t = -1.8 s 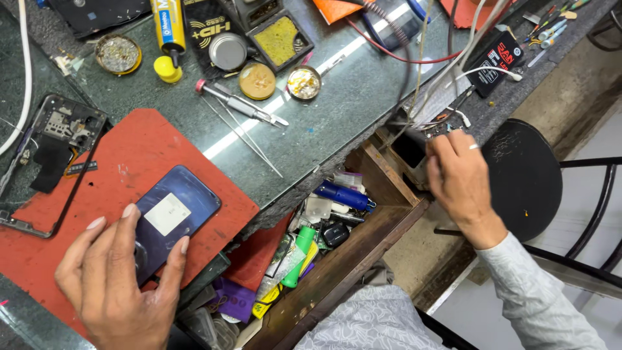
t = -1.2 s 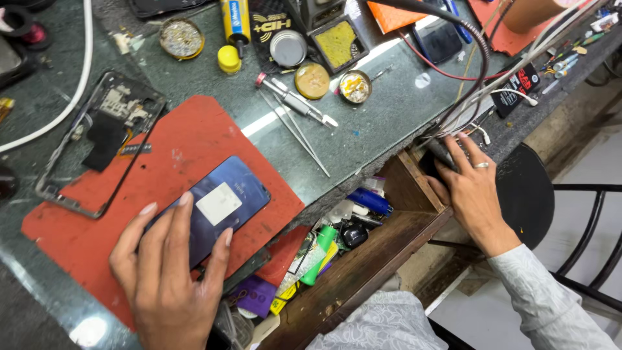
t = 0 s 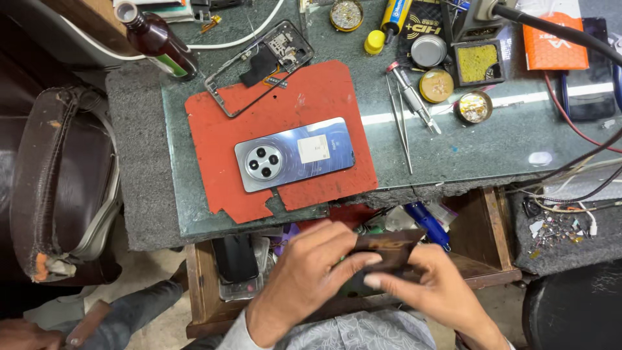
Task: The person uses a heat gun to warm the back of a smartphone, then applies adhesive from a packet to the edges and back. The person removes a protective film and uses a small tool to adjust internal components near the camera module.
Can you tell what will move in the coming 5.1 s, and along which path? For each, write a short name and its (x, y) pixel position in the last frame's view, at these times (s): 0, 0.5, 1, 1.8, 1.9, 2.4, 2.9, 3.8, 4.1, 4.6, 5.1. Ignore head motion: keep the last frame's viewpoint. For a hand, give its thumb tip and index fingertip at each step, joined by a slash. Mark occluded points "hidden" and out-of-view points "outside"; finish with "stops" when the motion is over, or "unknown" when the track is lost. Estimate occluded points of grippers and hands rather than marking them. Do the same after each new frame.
blue smartphone: (294, 155) (295, 163) stops
black plastic sheet with gold PRO logo: (374, 258) (409, 117) (394, 105) (397, 119) (406, 116) (388, 104) (394, 104) (404, 119) (396, 113) (385, 97) (379, 98)
left hand: (371, 258)/(355, 238) (317, 188)/(288, 131) (316, 187)/(284, 135) stops
right hand: (378, 275)/(375, 255) (376, 159)/(381, 151) (367, 152)/(372, 143) (357, 157)/(359, 153) (361, 154)/(364, 151) (360, 154)/(361, 149) (359, 151)/(362, 148) (357, 149)/(358, 151) (355, 144)/(357, 147) stops

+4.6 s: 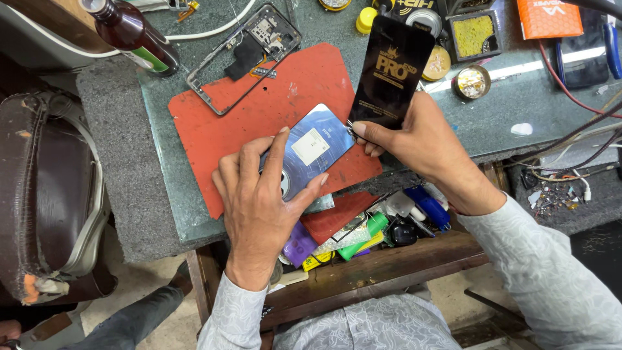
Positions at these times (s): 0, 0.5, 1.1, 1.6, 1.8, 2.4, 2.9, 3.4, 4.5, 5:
black plastic sheet with gold PRO logo: (390, 76) (385, 78) (344, 70) (341, 75) (335, 69) (316, 56) (298, 50) (307, 63) (307, 77) (306, 80)
right hand: (357, 128)/(362, 123) (357, 127)/(362, 128) (350, 125)/(360, 130) (350, 127)/(357, 129) (346, 119)/(351, 122) (335, 104)/(339, 108) (323, 94)/(333, 96) (332, 106)/(341, 105) (339, 110)/(358, 109) (341, 114)/(362, 112)

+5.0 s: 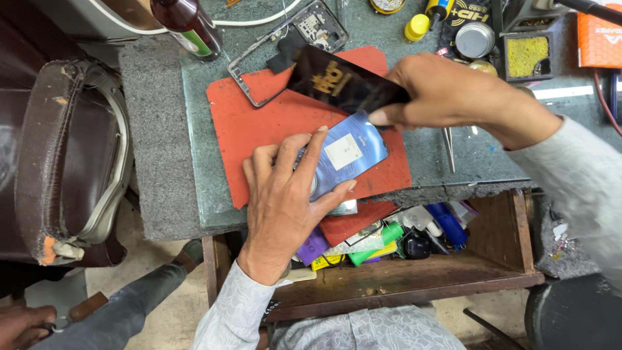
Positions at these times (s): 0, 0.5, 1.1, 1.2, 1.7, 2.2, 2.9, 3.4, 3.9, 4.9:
blue smartphone: (328, 162) (327, 163) (327, 164) (327, 164) (330, 163) (330, 157) (345, 180) (341, 172) (342, 168) (318, 126)
black plastic sheet with gold PRO logo: (346, 84) (348, 89) (379, 83) (385, 81) (437, 62) (488, 146) (501, 215) (447, 199) (443, 194) (489, 58)
left hand: (351, 189)/(323, 132) (352, 188)/(323, 133) (377, 178)/(357, 113) (376, 178)/(359, 113) (378, 174)/(365, 114) (371, 158)/(395, 127) (396, 196)/(390, 202) (391, 190)/(385, 195) (391, 186)/(387, 187) (360, 134)/(328, 119)
right hand: (377, 123)/(399, 123) (375, 130)/(402, 131) (388, 133)/(388, 126) (388, 134)/(390, 126) (405, 121)/(406, 104) (420, 150)/(430, 135) (421, 177)/(433, 164) (415, 167)/(416, 151) (408, 168)/(413, 155) (386, 132)/(396, 95)

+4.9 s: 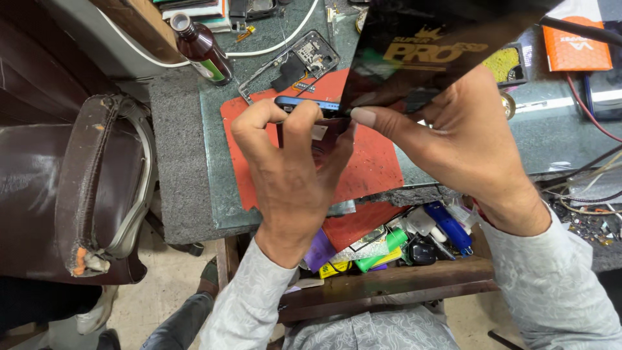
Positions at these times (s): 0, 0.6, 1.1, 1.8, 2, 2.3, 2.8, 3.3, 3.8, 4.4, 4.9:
blue smartphone: (309, 122) (306, 115) (305, 129) stops
black plastic sheet with gold PRO logo: (432, 53) (449, 73) (450, 148) (423, 155) (420, 188) (420, 183) (372, 169) (408, 185) (384, 172) (390, 179) (372, 168)
left hand: (346, 129)/(315, 113) (341, 133)/(315, 112) (306, 144)/(310, 129) (337, 164)/(312, 142) (318, 160)/(316, 138) (307, 158)/(314, 136) (308, 159)/(313, 142) (312, 165)/(313, 148) (309, 164)/(313, 146) (314, 170)/(310, 152) (311, 170)/(309, 152)
right hand: (361, 119)/(366, 89) (361, 122)/(363, 98) (355, 144)/(358, 130) (354, 157)/(356, 144) (355, 159)/(354, 144) (359, 163)/(355, 149) (347, 168)/(352, 157) (349, 165)/(350, 153) (350, 169)/(353, 158) (343, 169)/(348, 157) (343, 163)/(350, 157)

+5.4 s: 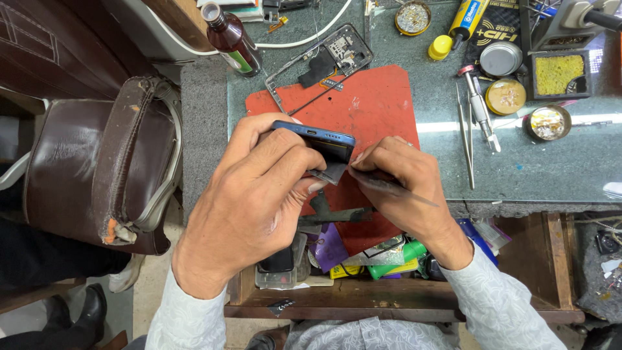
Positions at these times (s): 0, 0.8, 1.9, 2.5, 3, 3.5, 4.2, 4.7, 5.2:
blue smartphone: (314, 147) (311, 145) (288, 141) (283, 140) (295, 141) (296, 139) (299, 137) stops
black plastic sheet with gold PRO logo: (392, 187) (427, 173) (412, 138) (339, 164) (416, 159) (443, 192) (435, 190) (432, 190) (440, 200)
left hand: (318, 187)/(316, 165) (285, 164)/(278, 156) (315, 173)/(303, 146) (307, 179)/(305, 149) (306, 172)/(301, 145) (308, 170)/(304, 144) (308, 169)/(307, 144) stops
right hand: (357, 177)/(363, 167) (382, 157)/(390, 152) (364, 155)/(362, 140) (352, 158)/(340, 143) (379, 164)/(377, 153) (377, 164)/(381, 162) (369, 159)/(375, 154) (371, 160)/(377, 154) (380, 164)/(384, 159)

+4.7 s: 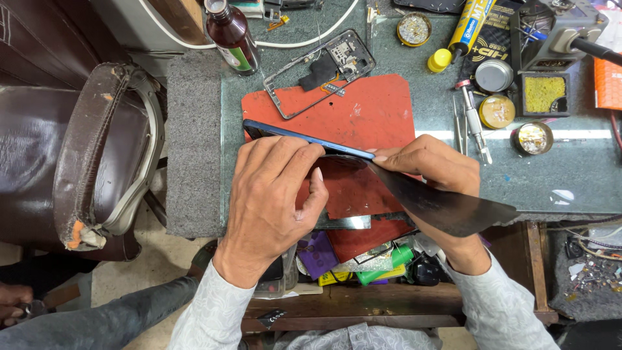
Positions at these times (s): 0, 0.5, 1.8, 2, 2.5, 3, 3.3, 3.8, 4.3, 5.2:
blue smartphone: (309, 143) (312, 142) (312, 140) (313, 139) (314, 139) (320, 126) (328, 152) (330, 167) stops
black plastic sheet with gold PRO logo: (442, 202) (446, 212) (426, 216) (430, 212) (434, 194) (450, 125) (456, 101) (423, 100) (421, 104) (425, 107)
left hand: (317, 175)/(319, 150) (316, 172)/(319, 150) (310, 171)/(320, 148) (311, 169)/(320, 147) (316, 169)/(322, 148) (325, 166)/(332, 102) (336, 187)/(332, 120) (350, 198)/(336, 118) (359, 198)/(344, 131) (358, 198)/(344, 134)
right hand: (379, 169)/(387, 164) (386, 173)/(392, 169) (379, 180)/(385, 173) (378, 175)/(388, 173) (381, 176)/(387, 170) (380, 151)/(387, 146) (393, 153)/(401, 147) (391, 156)/(398, 156) stops

